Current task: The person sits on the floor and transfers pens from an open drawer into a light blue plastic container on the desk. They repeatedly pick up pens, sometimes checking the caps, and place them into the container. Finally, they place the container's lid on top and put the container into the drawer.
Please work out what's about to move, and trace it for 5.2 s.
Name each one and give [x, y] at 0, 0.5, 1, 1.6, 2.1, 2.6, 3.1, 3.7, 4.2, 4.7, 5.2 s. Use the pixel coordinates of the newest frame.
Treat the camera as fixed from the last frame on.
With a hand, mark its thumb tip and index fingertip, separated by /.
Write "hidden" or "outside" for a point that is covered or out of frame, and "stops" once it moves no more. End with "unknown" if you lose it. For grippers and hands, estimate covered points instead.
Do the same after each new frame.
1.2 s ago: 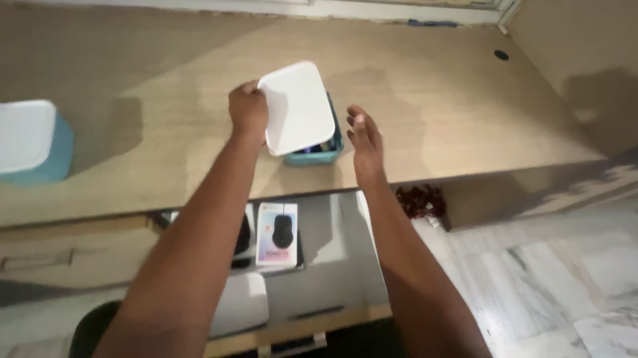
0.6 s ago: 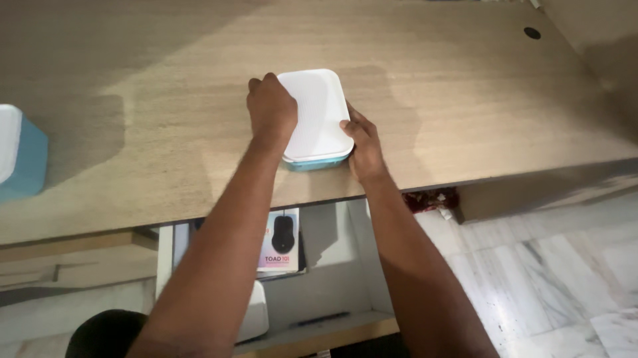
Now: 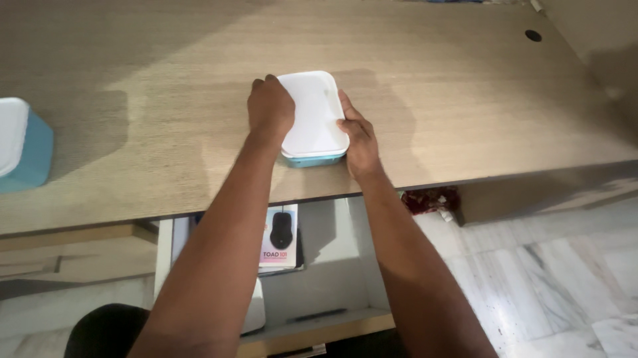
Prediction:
white rectangular plastic lid: [312, 114] [309, 113] [316, 131] [329, 204] [335, 260] [330, 259] [332, 269] [328, 263] [327, 259] [333, 274] [335, 265]
shallow light blue pen container: [315, 147] [313, 147] [317, 166] [328, 218] [329, 275] hidden hidden hidden hidden hidden hidden
left hand: [276, 91]/[273, 86] [298, 86]/[271, 88] [310, 110]/[294, 120] [316, 186]/[303, 160] [324, 253]/[311, 218] [327, 251]/[316, 222] [333, 257]/[315, 218] [327, 252]/[322, 215] [328, 249]/[310, 226] [333, 256]/[330, 221] [40, 158]/outside
right hand: [341, 124]/[338, 93] [339, 123]/[336, 96] [346, 145]/[344, 117] [359, 219]/[364, 186] [366, 264]/[369, 221] [352, 272]/[364, 232] [343, 292]/[367, 248] [340, 292]/[362, 238] [341, 283]/[354, 233] [346, 278]/[351, 255] [278, 279]/[278, 255]

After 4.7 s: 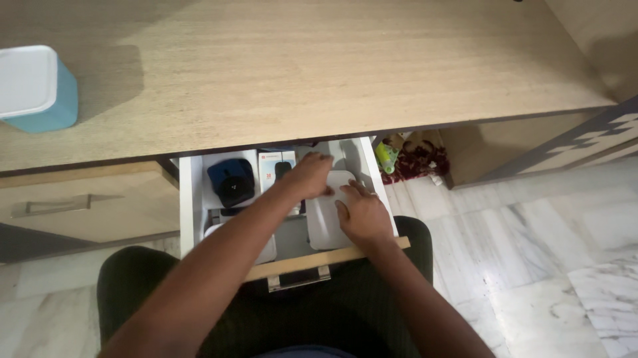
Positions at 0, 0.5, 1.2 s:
tall light blue container with white lid: [36, 88] [36, 88] [115, 124]
left hand: [330, 193]/[327, 164] [84, 93]/[32, 64] [142, 159]/[102, 152]
right hand: [340, 205]/[345, 187] [284, 194]/[284, 176] [274, 147]/[272, 136]

